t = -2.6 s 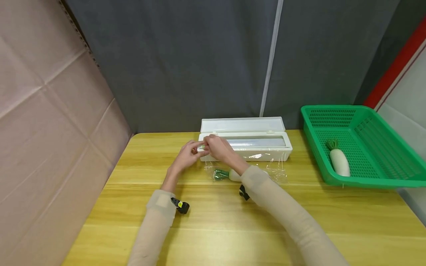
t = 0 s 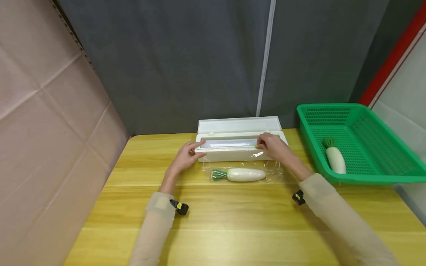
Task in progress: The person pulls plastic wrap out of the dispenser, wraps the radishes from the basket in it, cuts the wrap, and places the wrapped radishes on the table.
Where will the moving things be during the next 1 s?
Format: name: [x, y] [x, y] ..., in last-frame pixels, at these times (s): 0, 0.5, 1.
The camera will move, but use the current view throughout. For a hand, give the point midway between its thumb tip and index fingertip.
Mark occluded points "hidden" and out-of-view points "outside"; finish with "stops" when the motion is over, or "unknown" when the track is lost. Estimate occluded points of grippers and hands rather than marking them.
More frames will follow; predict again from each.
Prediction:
right hand: [259, 146] [267, 146] [277, 145]

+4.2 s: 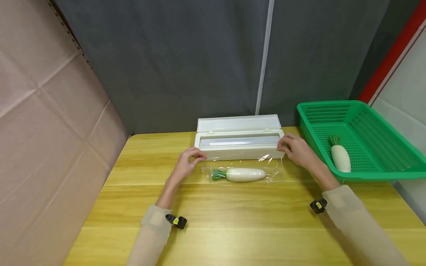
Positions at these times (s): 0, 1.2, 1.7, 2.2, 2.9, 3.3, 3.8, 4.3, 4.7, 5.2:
white radish with green top: [240, 174] [240, 174] [240, 174] [240, 174] [240, 174] [240, 174] [240, 174] [241, 173] [243, 166] [241, 159]
clear plastic wrap sheet: [243, 166] [244, 174] [243, 175] [243, 174] [243, 173] [243, 174] [242, 175] [242, 173] [244, 166] [243, 159]
left hand: [205, 160] [203, 174] [205, 182] [208, 179] [207, 179] [208, 172] [213, 175] [211, 174] [211, 169] [209, 163]
right hand: [280, 149] [285, 174] [283, 183] [280, 179] [280, 176] [280, 169] [272, 175] [274, 171] [278, 163] [281, 158]

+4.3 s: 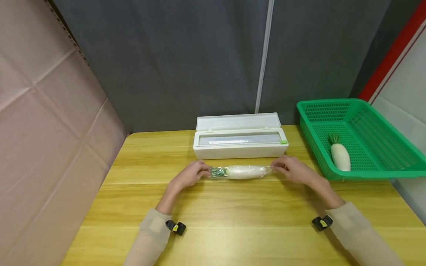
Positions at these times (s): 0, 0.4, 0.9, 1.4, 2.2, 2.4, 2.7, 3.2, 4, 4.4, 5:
white radish with green top: [240, 172] [242, 165] [241, 158] [239, 153] [243, 155] [242, 154] [243, 154] [242, 152] [241, 155] [242, 154] [237, 145]
clear plastic wrap sheet: [242, 172] [243, 165] [242, 158] [242, 153] [245, 155] [244, 154] [245, 154] [244, 152] [242, 155] [242, 154] [237, 145]
left hand: [211, 173] [210, 168] [208, 161] [207, 154] [207, 155] [209, 156] [210, 157] [208, 152] [207, 148] [208, 141] [227, 148]
right hand: [274, 169] [278, 162] [280, 156] [281, 149] [284, 150] [283, 150] [283, 151] [283, 150] [263, 154] [256, 164] [248, 157]

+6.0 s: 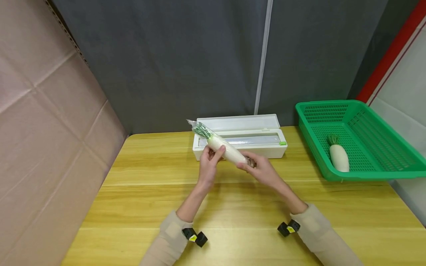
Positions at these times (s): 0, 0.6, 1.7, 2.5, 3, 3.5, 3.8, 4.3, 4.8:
white radish with green top: [222, 147] [210, 147] [184, 153] [167, 154] [154, 154] [143, 155] [141, 156] stops
clear plastic wrap sheet: [222, 147] [210, 147] [184, 153] [167, 154] [154, 156] [143, 155] [141, 156] stops
left hand: [222, 145] [210, 144] [184, 148] [166, 151] [153, 152] [142, 158] [140, 159] [138, 156] [134, 155]
right hand: [237, 160] [244, 158] [276, 145] stops

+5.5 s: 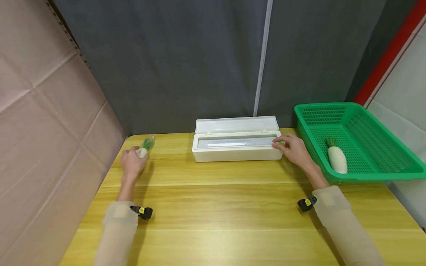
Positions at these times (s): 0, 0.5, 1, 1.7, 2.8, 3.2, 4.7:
clear plastic wrap sheet: hidden hidden hidden [238, 145] [238, 143] [238, 140] [238, 130]
left hand: [139, 152] [151, 150] [183, 147] [206, 150] [205, 146] [204, 141] [199, 120]
right hand: [274, 144] [274, 143] [273, 143] [274, 145] [275, 142] [275, 136] [280, 114]

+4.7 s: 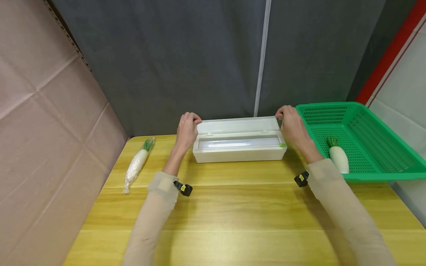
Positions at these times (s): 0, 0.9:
clear plastic wrap sheet: [238, 131] [238, 122]
left hand: [199, 121] [195, 106]
right hand: [280, 115] [285, 98]

